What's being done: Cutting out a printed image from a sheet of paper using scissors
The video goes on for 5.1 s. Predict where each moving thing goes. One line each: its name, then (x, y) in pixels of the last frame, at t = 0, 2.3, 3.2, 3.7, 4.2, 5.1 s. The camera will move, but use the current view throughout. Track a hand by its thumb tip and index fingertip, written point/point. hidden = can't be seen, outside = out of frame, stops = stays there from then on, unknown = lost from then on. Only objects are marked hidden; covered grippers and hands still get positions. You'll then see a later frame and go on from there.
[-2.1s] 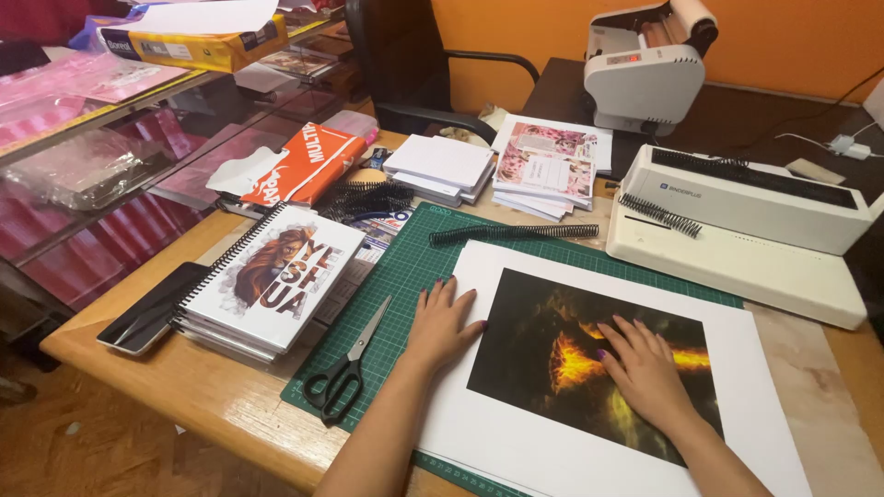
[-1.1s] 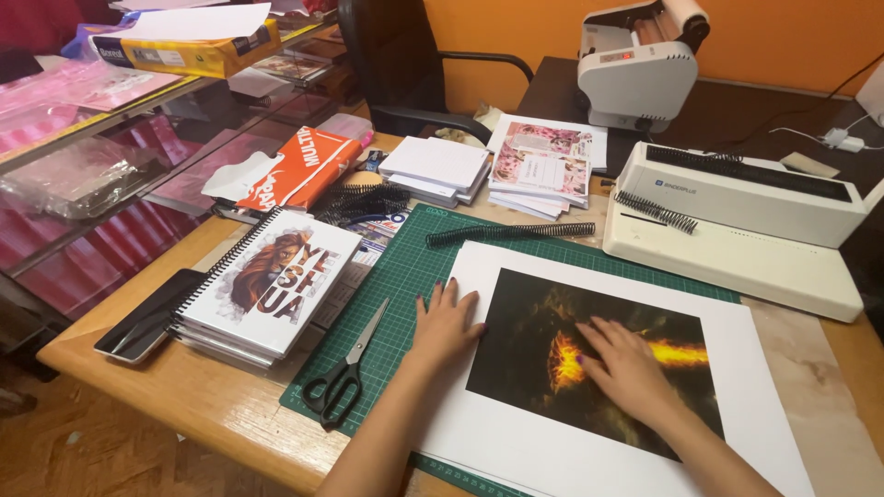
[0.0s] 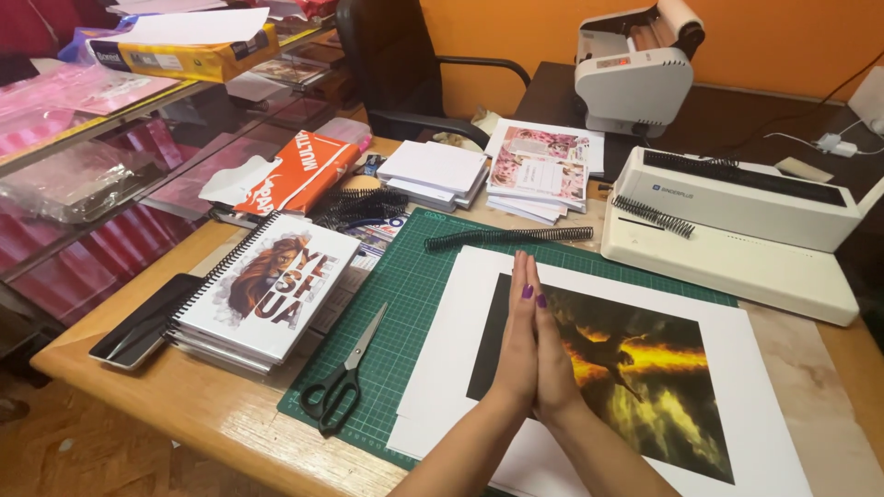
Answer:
black-handled scissors: (348, 371) (367, 354) (484, 302) (525, 303) (539, 301) (546, 297)
sheet printed with a fiery figure: (594, 363) (594, 363) (594, 363) (594, 363) (594, 363) (584, 347)
left hand: (512, 299)/(505, 268) (462, 318)/(454, 294) (485, 292)/(497, 293) (492, 297)/(478, 286) (479, 315)/(464, 290) (469, 293)/(457, 265)
right hand: (541, 302)/(531, 267) (391, 311)/(400, 323) (518, 322)/(507, 315) (518, 344)/(513, 332) (529, 331)/(524, 325) (534, 330)/(530, 322)

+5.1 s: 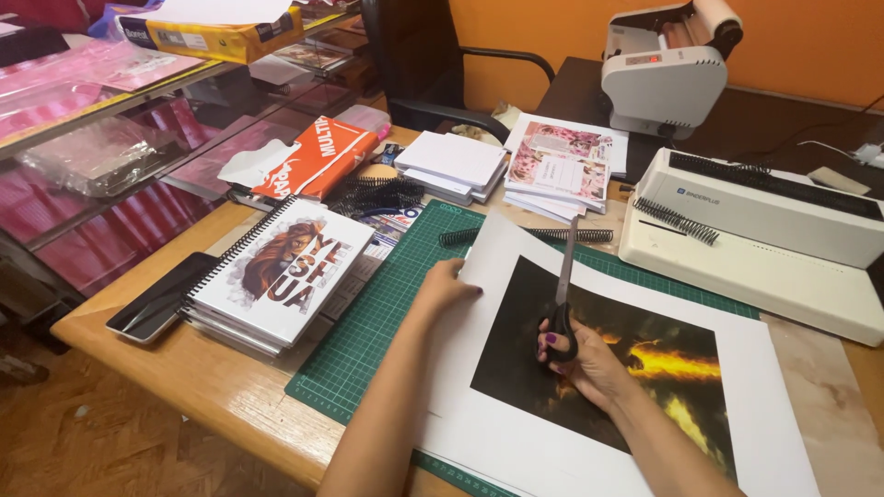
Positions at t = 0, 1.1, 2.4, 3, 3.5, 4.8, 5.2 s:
black-handled scissors: (562, 302) (634, 294) (743, 353) (707, 328) (673, 336) (712, 309) (704, 294)
sheet printed with a fiery figure: (598, 356) (532, 348) (518, 261) (503, 312) (507, 348) (485, 321) (487, 320)
left hand: (481, 292)/(470, 262) (562, 286)/(558, 262) (462, 186)/(463, 178) (446, 237)/(450, 220) (488, 256)/(454, 262) (435, 221)/(433, 221) (440, 218)/(437, 222)
right hand: (545, 334)/(542, 325) (613, 320)/(619, 315) (731, 387)/(748, 384) (721, 357)/(713, 357) (673, 365)/(687, 360) (714, 339)/(715, 332) (710, 332)/(732, 321)

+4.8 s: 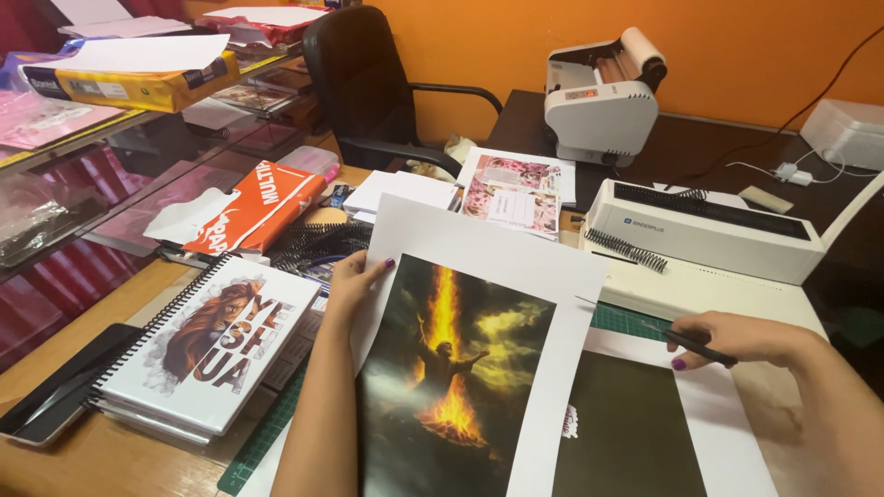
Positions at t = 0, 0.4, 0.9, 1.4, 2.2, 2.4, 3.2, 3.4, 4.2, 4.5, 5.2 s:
black-handled scissors: (668, 334) (660, 320) (653, 320) (679, 334) (677, 348) (681, 336) (666, 333) (667, 331) (667, 321) (670, 321) (652, 312)
left hand: (390, 262)/(388, 262) (394, 259)/(391, 263) (393, 261)/(389, 270) (387, 287)/(391, 272) (398, 281)/(404, 273) (397, 280)/(401, 261) (401, 277)/(405, 256) stops
right hand: (674, 366)/(675, 358) (670, 359)/(689, 345) (660, 357)/(682, 344) (684, 372)/(695, 356) (687, 384)/(687, 369) (689, 372)/(687, 361) (674, 366)/(672, 357) (675, 364)/(679, 357) (675, 357)/(698, 348) (677, 357)/(711, 340) (661, 349)/(681, 340)

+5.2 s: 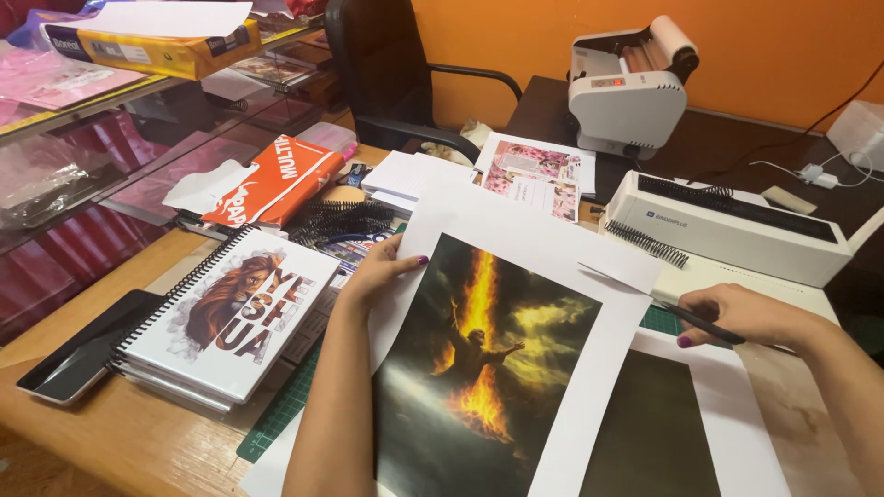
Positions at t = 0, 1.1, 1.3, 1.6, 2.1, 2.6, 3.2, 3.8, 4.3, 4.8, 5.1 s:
black-handled scissors: (673, 308) (671, 309) (670, 301) (676, 299) (659, 309) (663, 312) (672, 320) (722, 315) (665, 294) (636, 288) (629, 294)
right hand: (679, 345)/(700, 337) (673, 342)/(683, 334) (685, 338)/(680, 329) (669, 329)/(658, 320) (659, 340)/(669, 345) (664, 338)/(677, 340) (677, 350)/(690, 353) (756, 346)/(755, 350) (714, 321)/(676, 323) (667, 315)/(626, 325) (648, 322)/(659, 319)

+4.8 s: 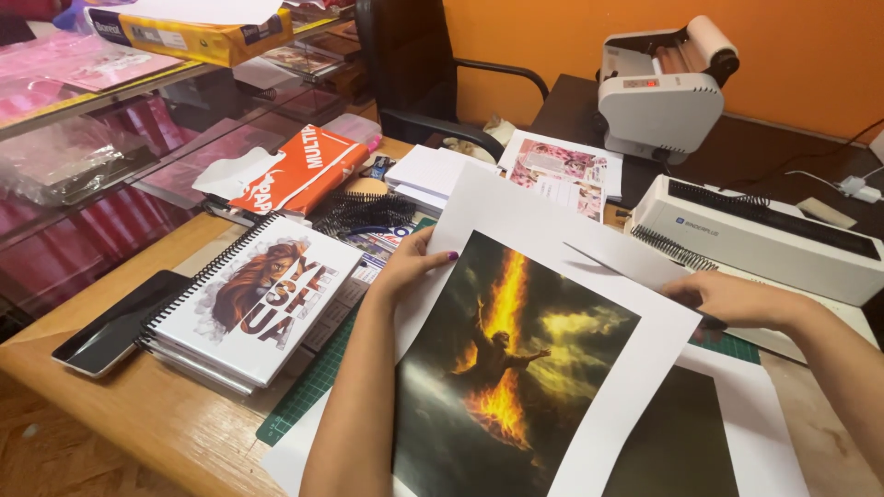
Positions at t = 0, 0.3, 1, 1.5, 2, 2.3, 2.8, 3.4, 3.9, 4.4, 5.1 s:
black-handled scissors: (663, 294) (656, 300) (660, 303) (643, 294) (645, 291) (631, 287) (627, 284) (611, 275) (612, 279) (602, 280) (588, 274)
sheet printed with a fiery figure: (497, 359) (501, 365) (502, 366) (508, 371) (509, 370) (510, 372) (512, 371) (515, 375) (516, 378) (524, 393) (523, 397)
left hand: (455, 257)/(459, 234) (461, 261)/(466, 237) (463, 262)/(467, 241) (472, 265)/(478, 243) (472, 265)/(477, 243) (475, 267)/(479, 248) (476, 267)/(480, 247) (482, 268)/(485, 247) (487, 272)/(488, 245) (502, 285)/(504, 258) (507, 287)/(508, 260)
right hand: (696, 323)/(651, 332) (674, 329)/(686, 327) (675, 331)/(678, 333) (650, 318)/(648, 321) (655, 315)/(656, 317) (638, 311)/(634, 314) (631, 305)/(627, 312) (603, 303)/(599, 300) (606, 306)/(600, 294) (591, 304)/(587, 295) (590, 300)/(588, 291)

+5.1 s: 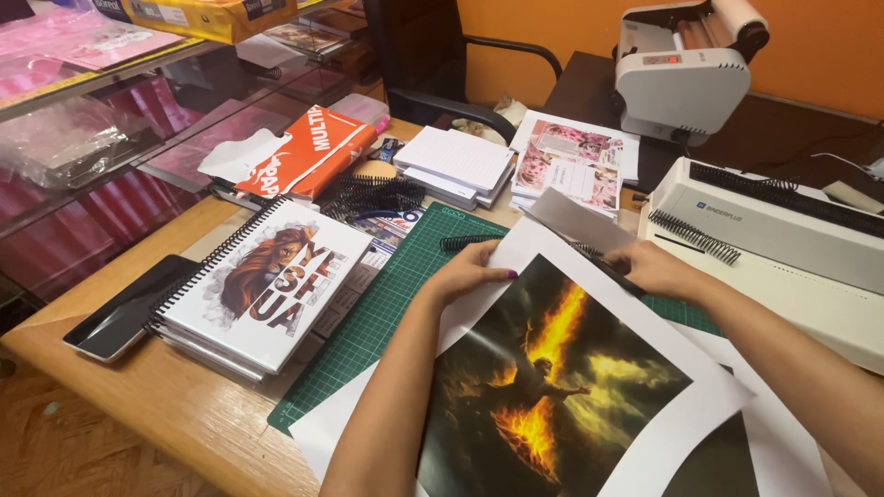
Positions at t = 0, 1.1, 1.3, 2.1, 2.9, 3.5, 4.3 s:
black-handled scissors: (602, 262) (665, 304) (691, 303) (692, 300) (738, 240) (649, 266) (671, 271)
sheet printed with a fiery figure: (533, 387) (531, 300) (526, 295) (527, 308) (501, 251) (456, 204) (483, 190)
left hand: (518, 275)/(520, 247) (450, 215)/(444, 197) (432, 224)/(428, 209) (478, 352)/(480, 331) (451, 335)/(457, 337) (455, 312)/(461, 316) (434, 289)/(430, 271)
right hand: (604, 289)/(602, 279) (669, 316)/(663, 343) (688, 320)/(663, 330) (683, 337)/(680, 325) (695, 253)/(701, 250) (610, 295)/(615, 281) (618, 292)/(640, 279)

